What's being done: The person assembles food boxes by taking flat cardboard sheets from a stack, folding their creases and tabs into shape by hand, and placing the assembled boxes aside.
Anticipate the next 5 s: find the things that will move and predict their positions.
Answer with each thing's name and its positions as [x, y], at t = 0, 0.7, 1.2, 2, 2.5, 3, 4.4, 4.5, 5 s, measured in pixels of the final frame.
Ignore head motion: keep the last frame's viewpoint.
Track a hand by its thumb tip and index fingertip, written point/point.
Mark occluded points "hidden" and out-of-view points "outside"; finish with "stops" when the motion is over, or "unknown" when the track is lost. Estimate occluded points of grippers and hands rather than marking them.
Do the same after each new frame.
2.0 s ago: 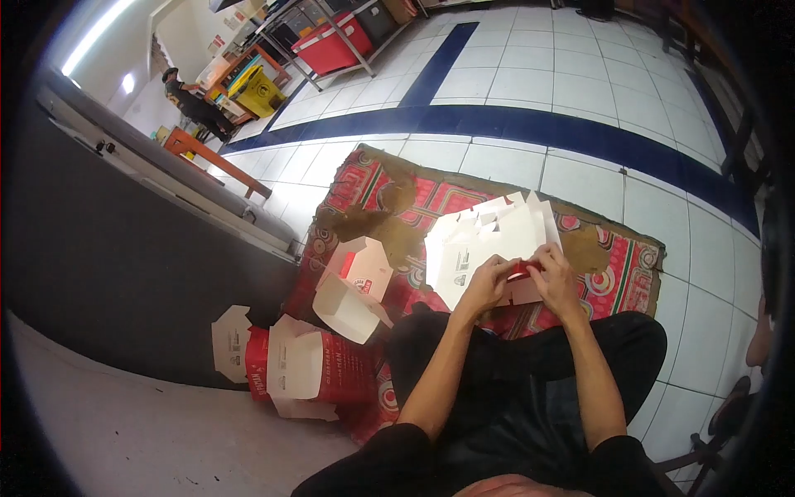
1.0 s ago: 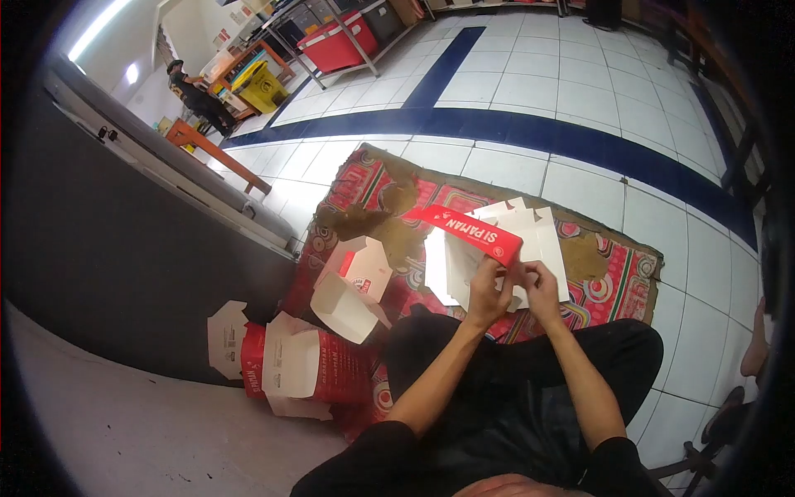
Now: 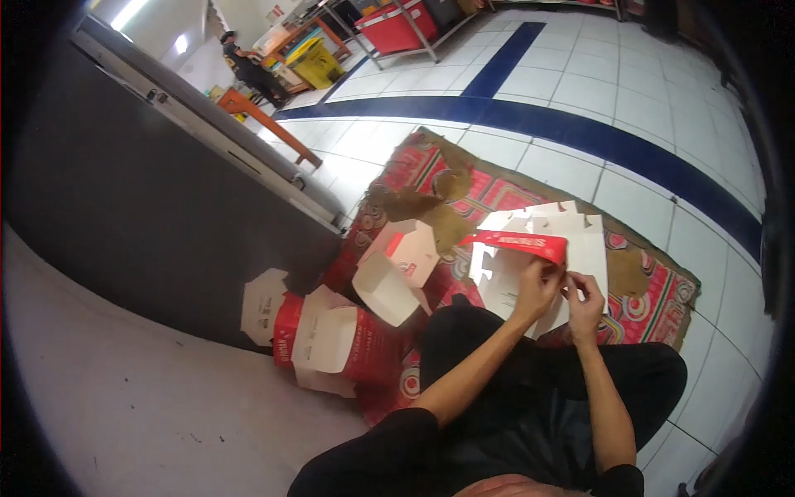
red and white cardboard food box: [522, 267] [504, 237] [529, 251] [517, 248] [523, 252] [568, 252] [541, 255] [525, 233] [354, 287]
left hand: [561, 269]/[557, 260] [556, 267]/[553, 255] [572, 282]/[560, 249] [549, 260]/[544, 250] [564, 273]/[559, 254] [561, 279]/[568, 264] [549, 287]/[554, 273] [532, 288]/[533, 269] [460, 296]/[448, 274]
right hand: [569, 283]/[568, 275] [555, 299]/[570, 256] [591, 267]/[596, 240] [570, 280]/[564, 270] [575, 271]/[570, 265] [597, 262]/[595, 254] [556, 295]/[559, 257] [548, 295]/[557, 258] [580, 308]/[583, 289]

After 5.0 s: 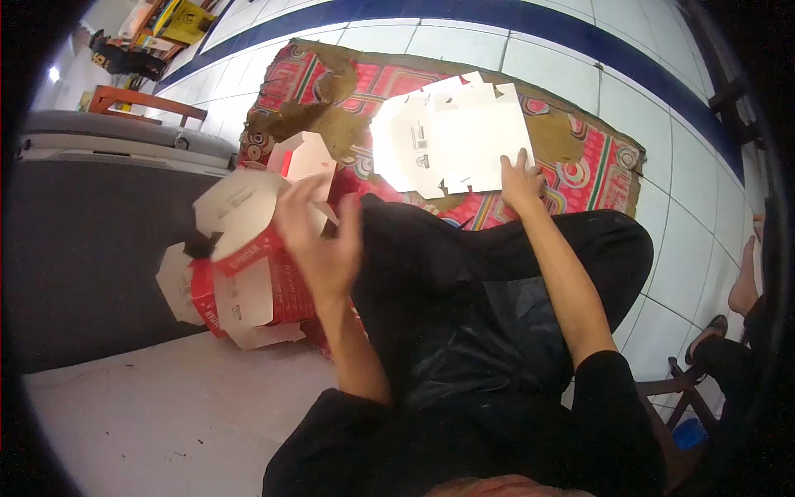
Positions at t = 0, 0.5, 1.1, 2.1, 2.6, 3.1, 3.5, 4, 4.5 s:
red and white cardboard food box: [457, 143] [450, 123] [439, 121] [421, 129] [416, 131] [401, 136] [417, 131] [405, 83] [417, 129]
left hand: [347, 198]/[322, 176] [468, 163]/[475, 152] [446, 146]/[454, 132] [469, 151]/[471, 141] [475, 142]/[474, 132] [456, 130]/[447, 127] [480, 145]/[470, 123] [461, 148]/[466, 128] [452, 131]/[433, 112]
right hand: [509, 180]/[508, 160] [502, 151]/[504, 147] [503, 150]/[499, 141] [482, 150]/[489, 128] [485, 145]/[486, 146] [476, 162]/[474, 151] [481, 157]/[482, 143] [477, 162]/[485, 114] [486, 148]/[474, 128]

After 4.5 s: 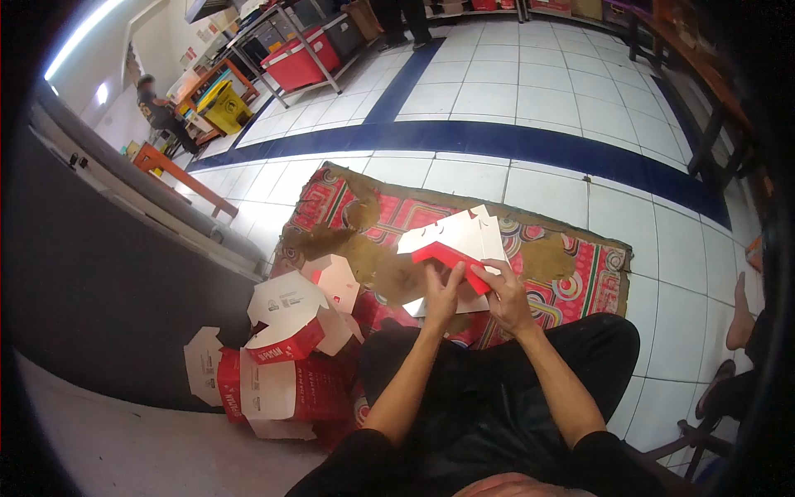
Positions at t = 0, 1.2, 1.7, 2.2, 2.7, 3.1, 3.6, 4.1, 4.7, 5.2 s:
red and white cardboard food box: [437, 271] [437, 258] [493, 249] [481, 255] [463, 265] [503, 230] [210, 334] [218, 385] stops
red and white cardboard food box: [457, 239] [457, 239] [457, 239] [457, 239] [457, 239] [457, 239] [457, 239] [442, 266] [465, 255] [479, 252]
left hand: [462, 267]/[447, 249] [483, 285]/[483, 272] [471, 278]/[472, 266] [469, 279]/[471, 273] [470, 283]/[475, 276] [433, 256]/[417, 244] [487, 308]/[479, 282] [475, 301]/[476, 297] [471, 275]/[475, 266] [480, 274]/[478, 264]
right hand: [489, 280]/[480, 265] [490, 278]/[487, 264] [516, 256]/[511, 251] [499, 273]/[502, 260] [483, 291]/[481, 272] [519, 250]/[530, 239] [435, 376]/[405, 329] [488, 293]/[478, 276] [519, 262]/[524, 236] [504, 260]/[516, 232]

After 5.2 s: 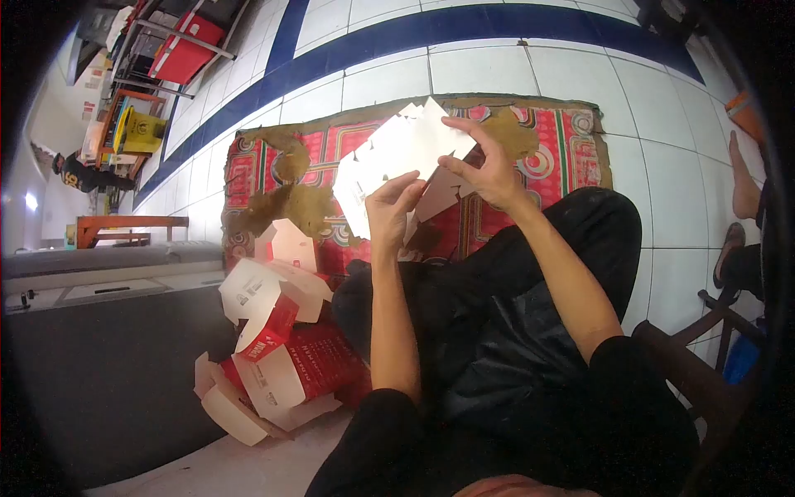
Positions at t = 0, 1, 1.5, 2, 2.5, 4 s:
red and white cardboard food box: [407, 162] [413, 163] [398, 156] [400, 170] [399, 168] [338, 206]
left hand: [421, 184]/[416, 173] [409, 183]/[417, 173] [424, 193]/[427, 186] [428, 190]/[429, 181] [427, 196]/[435, 182] [422, 184]/[417, 180]
right hand: [440, 161]/[444, 123] [447, 164]/[446, 123] [466, 147]/[461, 123] [456, 186]/[455, 179] [451, 188]/[450, 179] [428, 198]/[429, 188]

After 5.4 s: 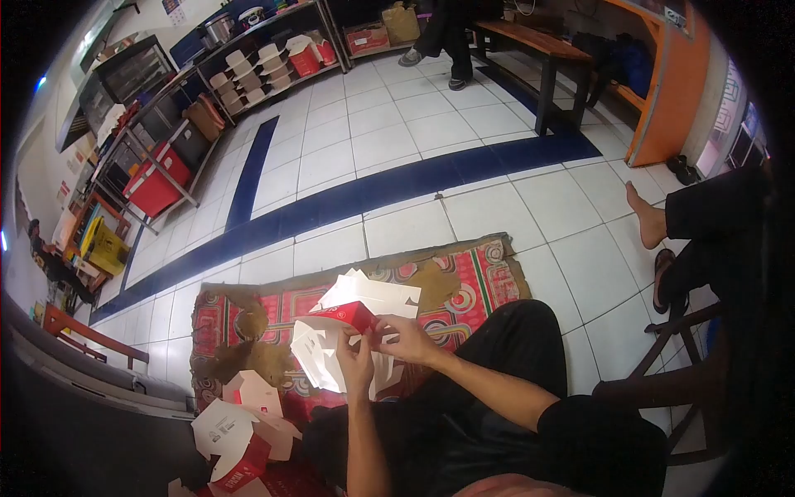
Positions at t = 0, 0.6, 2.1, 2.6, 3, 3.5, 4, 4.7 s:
red and white cardboard food box: [338, 333] [335, 328] [338, 338] [330, 337] [330, 348] [325, 340] [332, 314] [374, 330]
left hand: [366, 331]/[361, 332] [376, 334]/[375, 338] [366, 330]/[356, 320] [355, 331]/[336, 322] [364, 330]/[351, 320] [364, 333]/[343, 318] [381, 348]/[369, 319] [365, 350]/[358, 340]
right hand: [376, 346]/[376, 333] [378, 344]/[371, 311] [386, 325]/[382, 311] [378, 329]/[374, 320] [379, 334]/[366, 325] [381, 335]/[374, 330] [372, 338]/[379, 330] [390, 309]/[382, 294]

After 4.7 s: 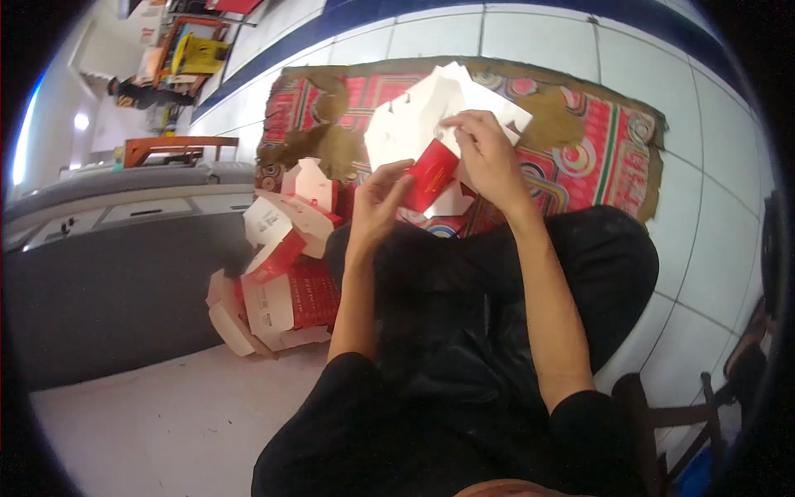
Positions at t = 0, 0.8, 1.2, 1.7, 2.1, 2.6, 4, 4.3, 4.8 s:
red and white cardboard food box: [429, 155] [410, 179] [410, 180] [428, 175] [423, 205] [400, 231] [381, 248] [395, 246] [422, 177]
left hand: [409, 177]/[409, 159] [394, 190]/[397, 183] [396, 193]/[399, 186] [398, 191]/[403, 185] [399, 222]/[407, 211] [397, 245]/[397, 231] [322, 240]/[337, 202] [338, 231]/[346, 209] [321, 216]/[305, 196]
right hand: [458, 134]/[454, 110] [427, 182]/[423, 164] [428, 179]/[432, 163] [429, 186]/[430, 166] [423, 231]/[431, 209] [428, 278]/[413, 238] [419, 283]/[449, 219] [440, 276]/[465, 223] [440, 224]/[457, 175]

